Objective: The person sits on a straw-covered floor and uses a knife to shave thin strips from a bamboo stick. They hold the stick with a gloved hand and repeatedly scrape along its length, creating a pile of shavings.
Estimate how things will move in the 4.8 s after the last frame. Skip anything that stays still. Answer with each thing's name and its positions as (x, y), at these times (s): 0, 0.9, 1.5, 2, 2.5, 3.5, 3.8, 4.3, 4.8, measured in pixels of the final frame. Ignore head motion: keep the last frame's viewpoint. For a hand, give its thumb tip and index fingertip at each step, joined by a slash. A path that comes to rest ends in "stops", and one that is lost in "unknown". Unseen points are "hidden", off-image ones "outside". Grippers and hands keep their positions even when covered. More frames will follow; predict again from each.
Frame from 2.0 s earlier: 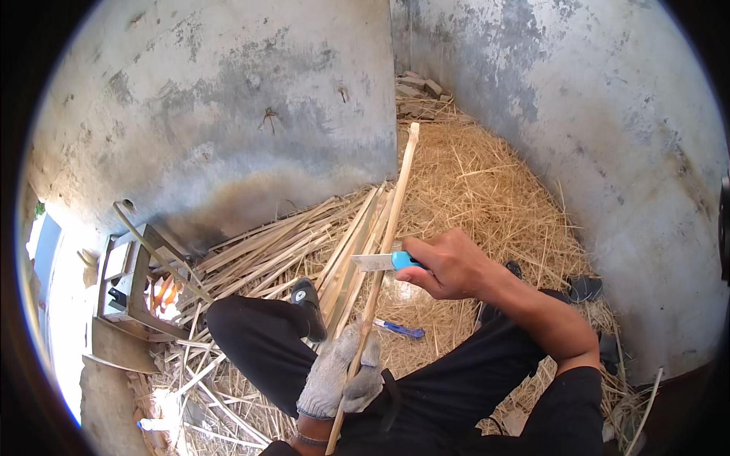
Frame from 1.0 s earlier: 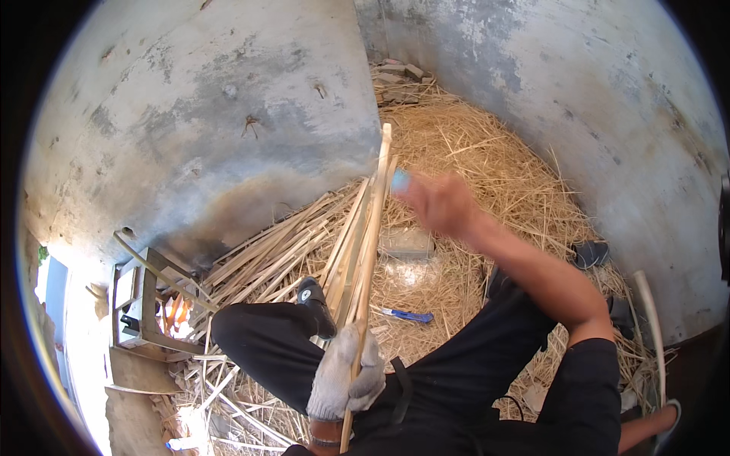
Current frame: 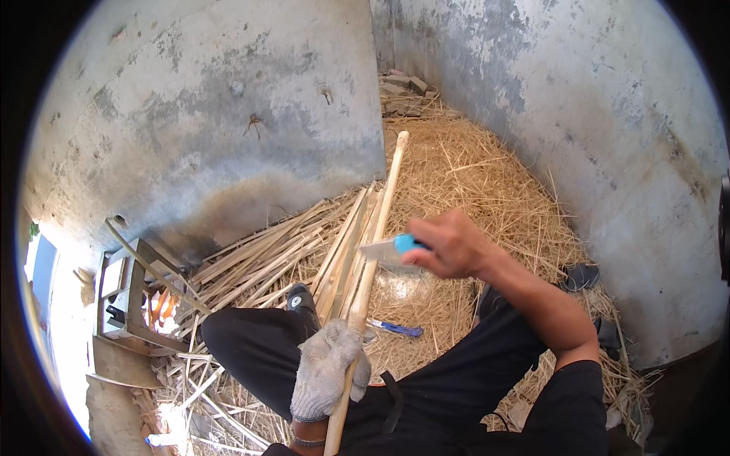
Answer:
long bamboo stick: (364, 290) (340, 280) (369, 290) (361, 292) (370, 289) (349, 301) (360, 309) (365, 310) (367, 299)
light blue utility knife: (404, 244) (438, 162) (457, 157) (387, 251) (409, 234) (464, 166) (456, 194) (446, 204) (396, 290)
left hand: (354, 327)/(368, 339) (322, 327)/(347, 342) (348, 339)/(366, 360) (342, 341)/(357, 357) (346, 343)/(370, 363) (335, 343)/(354, 356) (356, 346)/(360, 360) (362, 346)/(359, 356) (351, 339)/(370, 355)
right hand: (398, 260)/(416, 246) (428, 171)/(434, 185) (445, 167)/(451, 180) (380, 271)/(409, 254) (407, 250)/(423, 249) (460, 168)/(478, 191) (454, 199)/(476, 209) (447, 208)/(463, 206) (396, 304)/(405, 282)

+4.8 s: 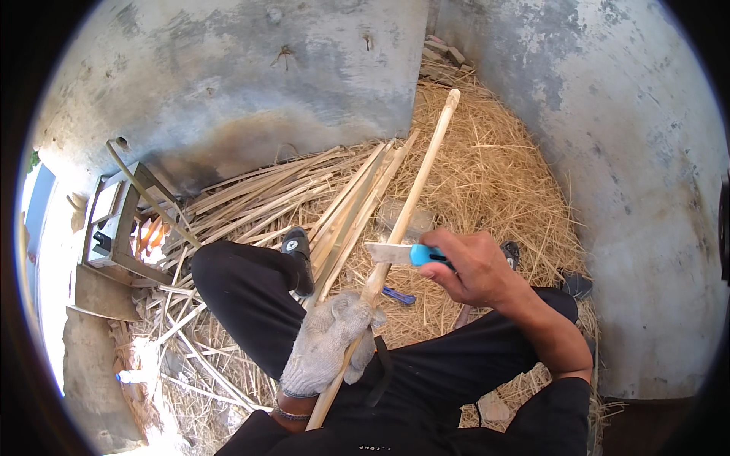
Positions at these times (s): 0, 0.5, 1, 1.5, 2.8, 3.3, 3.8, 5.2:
long bamboo stick: (386, 258) (375, 259) (391, 259) (379, 266) (385, 276) (377, 260) (366, 261) (367, 264)
light blue utility knife: (419, 254) (409, 248) (475, 161) (442, 164) (449, 157) (405, 247) (391, 250) (400, 244)
left hand: (361, 301)/(376, 321) (363, 306)/(363, 320) (373, 315)/(377, 331) (359, 317)/(366, 332) (358, 320)/(370, 345) (351, 307)/(363, 332) (345, 299)/(357, 325) (342, 307)/(361, 332)
right hand: (416, 269)/(429, 248) (405, 261)/(422, 247) (477, 169)/(468, 175) (443, 170)/(451, 171) (443, 169)/(453, 178) (402, 260)/(415, 250) (395, 249)/(413, 240) (394, 257)/(416, 244)

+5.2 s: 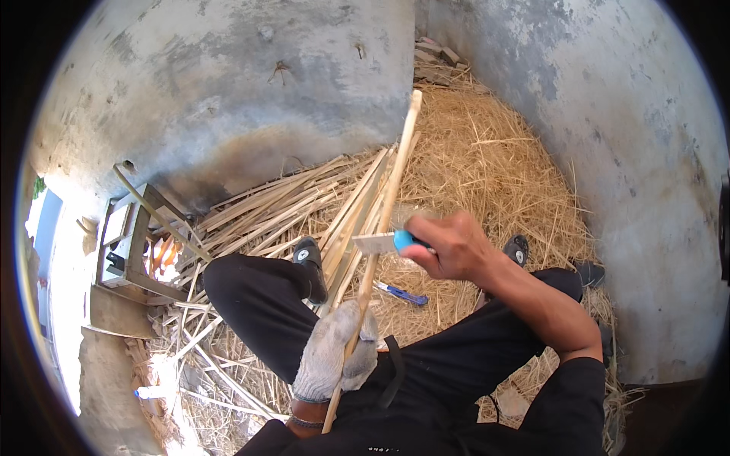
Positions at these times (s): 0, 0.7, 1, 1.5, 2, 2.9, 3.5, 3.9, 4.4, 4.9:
long bamboo stick: (372, 262) (380, 264) (415, 275) (391, 266) (405, 271) (361, 277) (380, 265) (381, 261) (386, 261) (363, 259)
light blue utility knife: (403, 241) (406, 234) (500, 106) (457, 143) (525, 107) (452, 151) (439, 196) (421, 207) (467, 129) (454, 112)
left hand: (350, 305)/(369, 329) (347, 312)/(366, 350) (370, 328)/(380, 367) (364, 321)/(372, 356) (375, 338)/(374, 372) (364, 310)/(366, 326) (382, 298)/(380, 314) (377, 303)/(379, 320) (370, 299)/(379, 329) (344, 301)/(357, 331)
right hand: (397, 253)/(418, 241) (405, 248)/(420, 237) (492, 125)/(490, 138) (449, 158)/(462, 167) (522, 105)/(522, 129) (450, 165)/(460, 159) (432, 211)/(439, 198) (409, 218)/(436, 208) (458, 135)/(475, 146) (456, 121)/(456, 145)

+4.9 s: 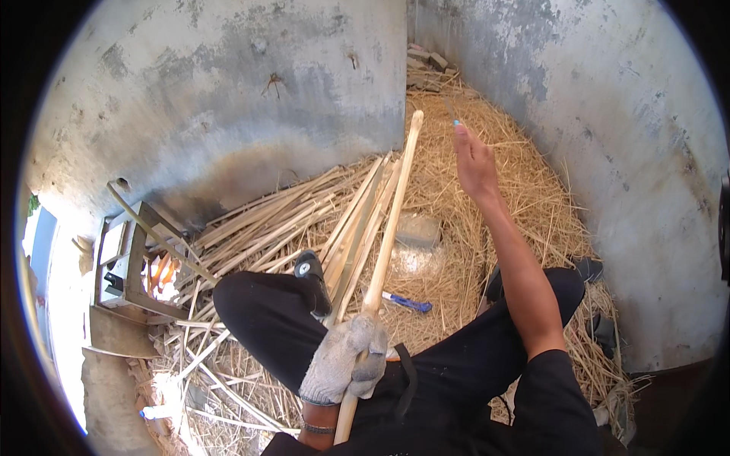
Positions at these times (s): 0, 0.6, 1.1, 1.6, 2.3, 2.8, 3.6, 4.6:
long bamboo stick: (379, 275) (385, 275) (392, 274) (386, 274) (375, 281) (358, 281) (388, 280) (384, 288)
light blue utility knife: (457, 123) (444, 153) (399, 305) (399, 300) (399, 281) (526, 137) (414, 290) (418, 265)
left hand: (363, 317)/(377, 345) (356, 310)/(377, 347) (364, 319)/(390, 323) (362, 312)/(387, 331) (348, 307)/(371, 338) (339, 309)/(354, 347) (357, 320)/(373, 365) (356, 318)/(371, 361)
right hand: (460, 132)/(460, 155) (441, 169)/(451, 190) (387, 325)/(411, 300) (390, 318)/(417, 299) (388, 302)/(418, 278) (510, 150)/(505, 169) (411, 299)/(434, 278) (415, 275)/(439, 262)

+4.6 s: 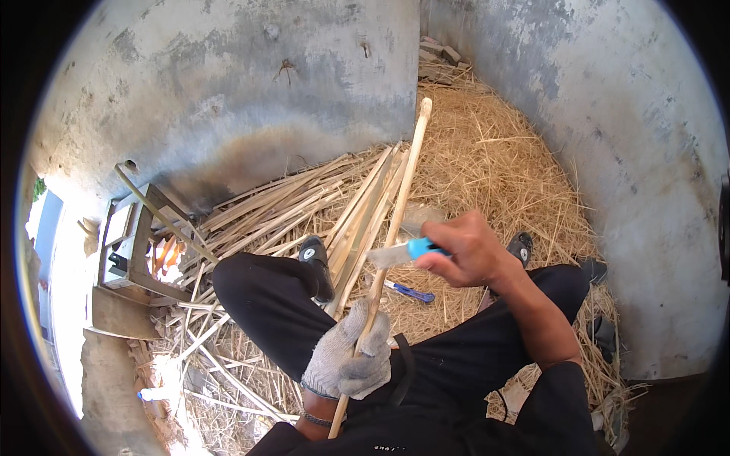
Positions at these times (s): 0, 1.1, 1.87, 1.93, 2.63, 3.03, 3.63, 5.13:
long bamboo stick: (382, 269) (374, 264) (414, 280) (421, 279) (393, 255) (405, 256) (422, 256) (382, 242)
light blue utility knife: (417, 247) (395, 264) (486, 114) (494, 109) (493, 173) (482, 182) (492, 174) (400, 268)
left hand: (353, 298)/(366, 343) (346, 308)/(367, 348) (372, 325)/(388, 369) (378, 330)/(393, 372) (390, 308)/(390, 326) (403, 313)/(397, 331) (406, 303)/(417, 324) (363, 288)/(382, 294)
right hand: (414, 257)/(439, 246) (389, 276)/(421, 261) (464, 138)/(472, 166) (491, 114)/(490, 148) (467, 173)/(476, 195) (459, 186)/(462, 192) (465, 174)/(447, 188) (387, 283)/(413, 270)

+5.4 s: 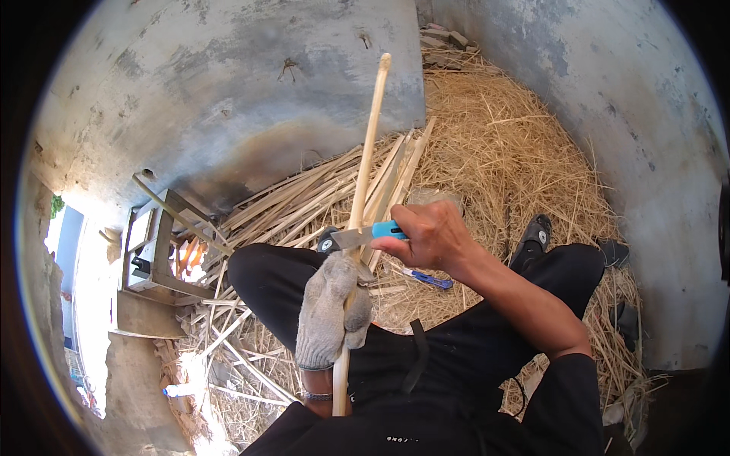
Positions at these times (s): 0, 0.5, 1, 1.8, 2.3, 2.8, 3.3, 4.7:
long bamboo stick: (355, 230) (373, 231) (379, 231) (363, 226) (400, 246) (382, 244) (374, 242) (411, 242)
light blue utility knife: (382, 231) (431, 217) (397, 247) (479, 138) (480, 98) (410, 226) (506, 93) (474, 152)
left hand: (343, 258)/(364, 273) (347, 263)/(377, 281) (353, 273)/(380, 285) (334, 266)/(365, 290) (371, 297)/(391, 325) (357, 286)/(380, 311) (350, 279)/(376, 305) (392, 290)/(408, 306)
right hand: (370, 246)/(404, 232) (419, 230)/(444, 234) (388, 265)/(421, 254) (477, 145)/(479, 177) (475, 105)/(487, 145) (397, 243)/(431, 229) (503, 101)/(502, 149) (465, 151)/(458, 183)

